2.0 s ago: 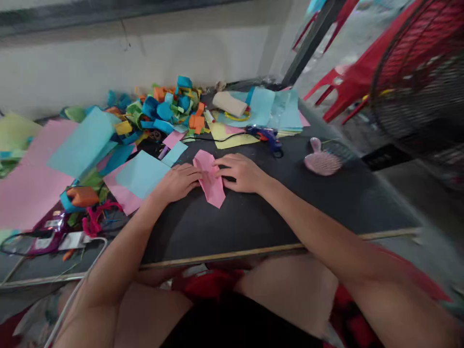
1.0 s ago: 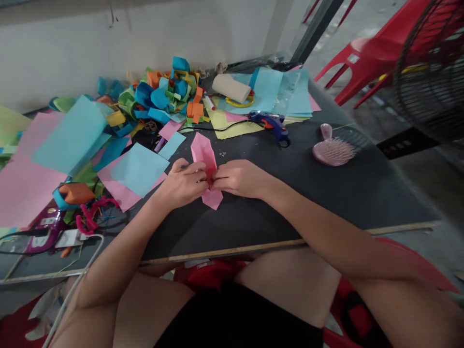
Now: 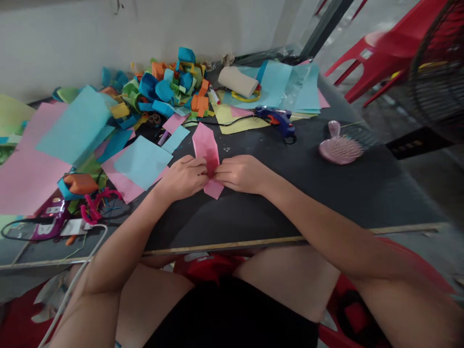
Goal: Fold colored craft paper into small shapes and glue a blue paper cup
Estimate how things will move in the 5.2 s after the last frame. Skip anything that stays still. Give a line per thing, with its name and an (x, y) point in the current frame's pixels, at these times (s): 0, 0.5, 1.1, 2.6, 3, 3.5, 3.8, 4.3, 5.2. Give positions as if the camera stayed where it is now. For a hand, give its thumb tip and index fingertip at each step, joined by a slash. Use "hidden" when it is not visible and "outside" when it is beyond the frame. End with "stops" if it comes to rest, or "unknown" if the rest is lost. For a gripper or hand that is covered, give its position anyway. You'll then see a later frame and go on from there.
pink origami paper box: (209, 160) (214, 174) (212, 183) (210, 159) (207, 150) (205, 150) (205, 150) (205, 147) (205, 152)
left hand: (209, 180)/(202, 183) (201, 192)/(204, 194) (197, 196)/(202, 189) (202, 181)/(199, 181) (202, 163)/(200, 156) (200, 163)/(205, 158) (204, 166)/(203, 159) (202, 163)/(201, 161) (205, 168)/(205, 165)
right hand: (215, 179)/(216, 181) (227, 187)/(221, 186) (229, 194)/(217, 183) (212, 193)/(214, 177) (218, 165)/(208, 146) (210, 168)/(215, 150) (211, 167)/(214, 146) (209, 163)/(206, 163) (208, 170)/(205, 159)

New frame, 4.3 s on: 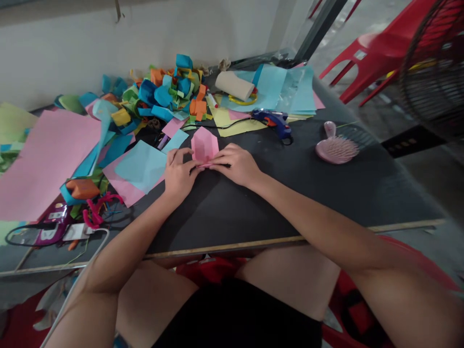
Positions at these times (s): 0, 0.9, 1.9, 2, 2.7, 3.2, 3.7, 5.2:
pink origami paper box: (204, 150) (205, 155) (205, 158) (205, 158) (205, 158) (205, 160) (203, 161) (206, 158)
left hand: (202, 166)/(200, 164) (205, 171)/(205, 168) (207, 174)/(206, 173) (206, 175)/(206, 173) (207, 175)/(206, 174) (207, 176)/(208, 172) (208, 179)/(205, 176) (210, 176)/(206, 178)

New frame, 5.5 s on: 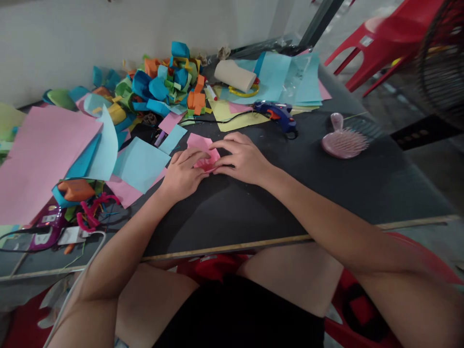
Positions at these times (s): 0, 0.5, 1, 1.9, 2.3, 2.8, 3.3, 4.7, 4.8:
pink origami paper box: (205, 155) (206, 157) (206, 155) (206, 160) (208, 158) (215, 173) (212, 177) (202, 165) (202, 165)
left hand: (208, 173)/(206, 177) (207, 174)/(202, 175) (208, 171)/(205, 173) (210, 178)/(204, 175) (203, 174)/(207, 173) (183, 167)/(194, 175) (184, 168)/(196, 171) (195, 173)/(200, 169) (195, 172)/(201, 169)
right hand: (211, 170)/(213, 171) (212, 172)/(215, 169) (211, 170)/(213, 170) (210, 174)/(211, 165) (209, 176)/(206, 166) (226, 155)/(208, 147) (231, 163)/(208, 171) (211, 164)/(198, 148) (210, 165)/(197, 149)

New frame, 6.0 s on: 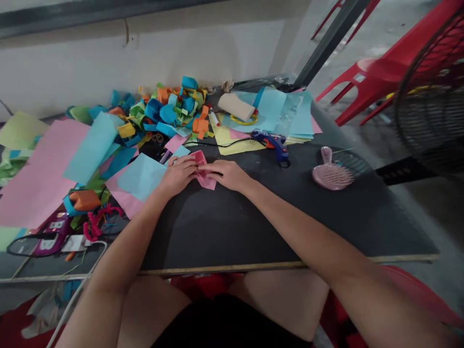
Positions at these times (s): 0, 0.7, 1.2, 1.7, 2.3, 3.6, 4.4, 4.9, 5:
pink origami paper box: (203, 171) (205, 173) (204, 170) (209, 183) (205, 178) (204, 191) (207, 191) (205, 182) (207, 179)
left hand: (197, 174)/(200, 172) (199, 174)/(202, 175) (195, 173)/(203, 176) (201, 184)/(202, 184) (199, 177)/(204, 176) (197, 199)/(196, 204) (202, 207)/(203, 207) (198, 197)/(201, 188) (197, 192)/(205, 185)
right hand: (207, 175)/(197, 169) (211, 174)/(201, 175) (211, 171)/(203, 175) (212, 182)/(201, 179) (210, 180)/(206, 181) (213, 194)/(214, 197) (213, 195)/(217, 201) (219, 188)/(212, 189) (217, 188)/(211, 188)

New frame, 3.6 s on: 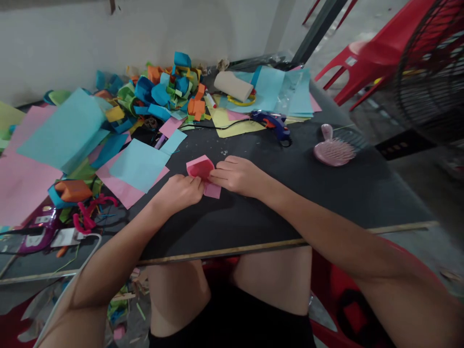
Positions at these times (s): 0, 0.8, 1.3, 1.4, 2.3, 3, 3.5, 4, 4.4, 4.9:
pink origami paper box: (204, 174) (206, 175) (204, 166) (205, 162) (205, 168) (203, 167) stops
left hand: (196, 183)/(196, 189) (202, 192)/(203, 193) (197, 182)/(199, 173) (196, 176)/(204, 169) (193, 169)/(197, 169) (194, 170)/(194, 170) (193, 171)/(190, 170) (192, 169)/(192, 172) (194, 170)/(193, 172) (195, 173)/(197, 174)
right hand: (213, 177)/(214, 180) (213, 178)/(218, 185) (219, 171)/(212, 173) (217, 171)/(210, 173) (219, 170)/(209, 175) (216, 174)/(208, 176) (215, 175)/(202, 173) stops

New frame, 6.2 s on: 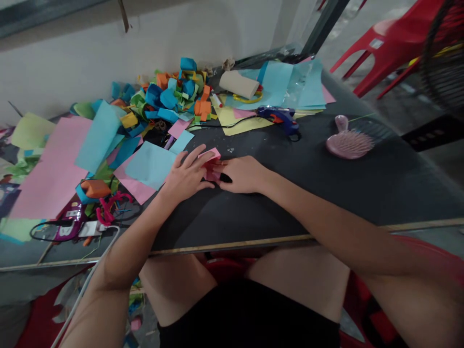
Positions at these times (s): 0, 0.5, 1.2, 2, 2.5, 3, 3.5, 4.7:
left hand: (215, 185)/(205, 176) (210, 179)/(208, 170) (205, 162)/(198, 172) (210, 173)/(207, 166) (212, 174)/(202, 170) (211, 170)/(207, 171) (212, 173)/(209, 173) (210, 169)/(210, 167)
right hand: (217, 182)/(212, 172) (211, 173)/(211, 170) (214, 173)/(208, 150) (215, 170)/(213, 169) (217, 165)/(215, 168) (215, 169)/(210, 167) (213, 169)/(215, 171) (211, 165)/(213, 169)

